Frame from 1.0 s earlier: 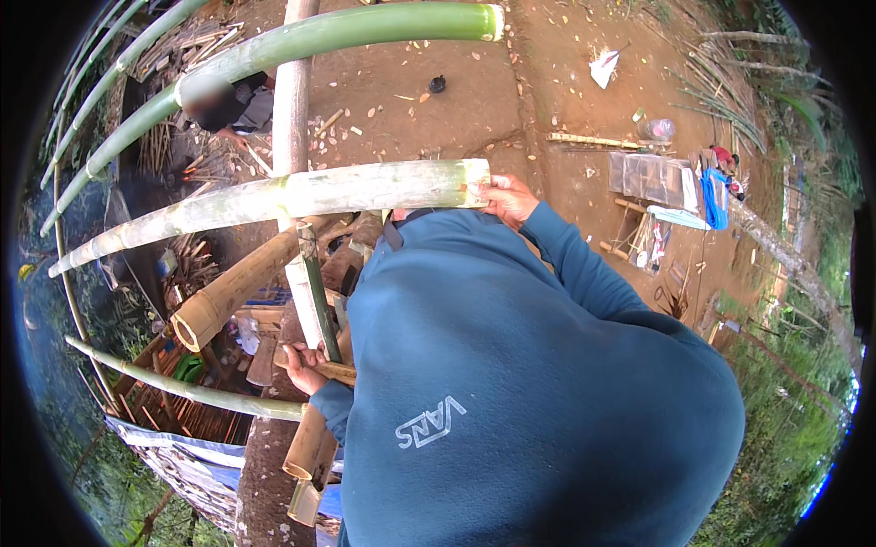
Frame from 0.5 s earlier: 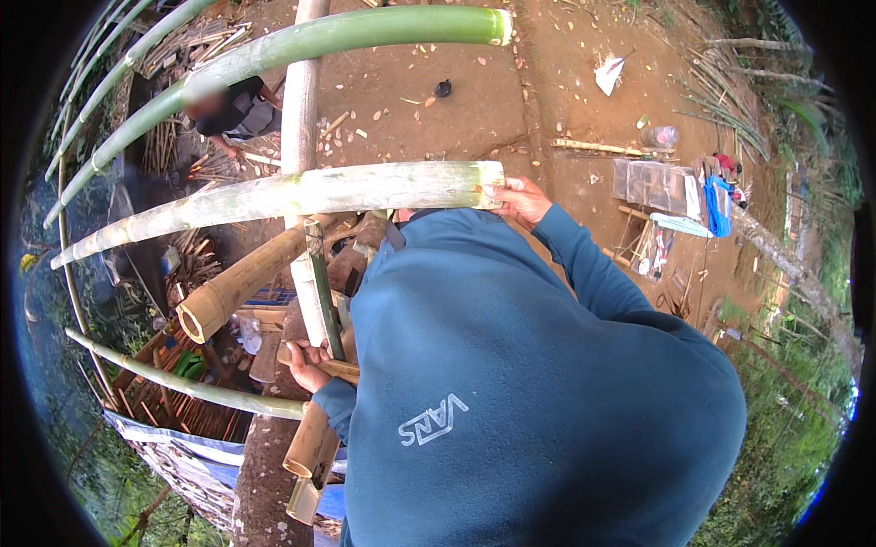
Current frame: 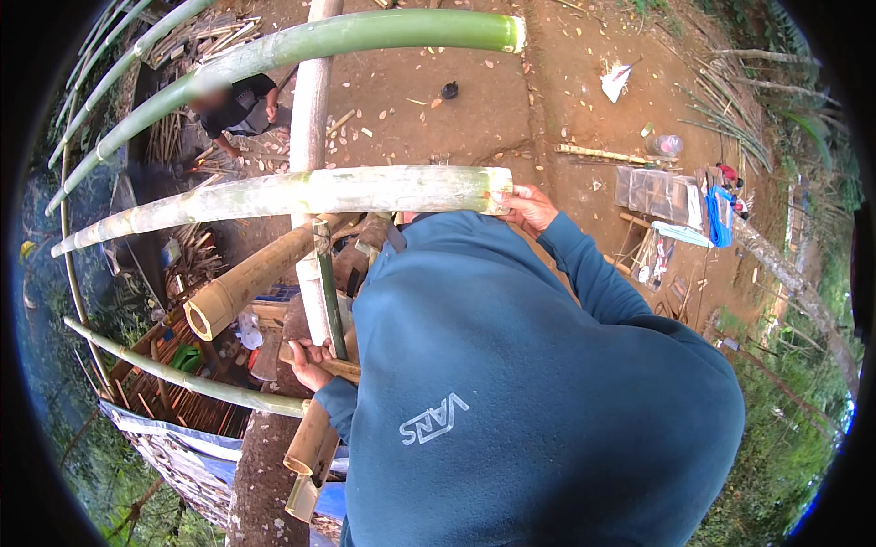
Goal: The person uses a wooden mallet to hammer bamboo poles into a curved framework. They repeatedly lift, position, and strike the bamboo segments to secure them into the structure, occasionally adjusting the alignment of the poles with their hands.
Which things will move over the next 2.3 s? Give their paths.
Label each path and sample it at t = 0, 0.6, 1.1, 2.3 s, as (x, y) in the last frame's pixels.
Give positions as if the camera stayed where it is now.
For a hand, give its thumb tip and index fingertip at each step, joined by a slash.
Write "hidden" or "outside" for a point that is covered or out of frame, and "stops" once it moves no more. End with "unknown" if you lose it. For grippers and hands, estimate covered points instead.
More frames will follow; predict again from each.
right hand: (497, 196)/(487, 191) (501, 194)/(489, 192) (502, 196)/(490, 193) (542, 150)/(508, 155)

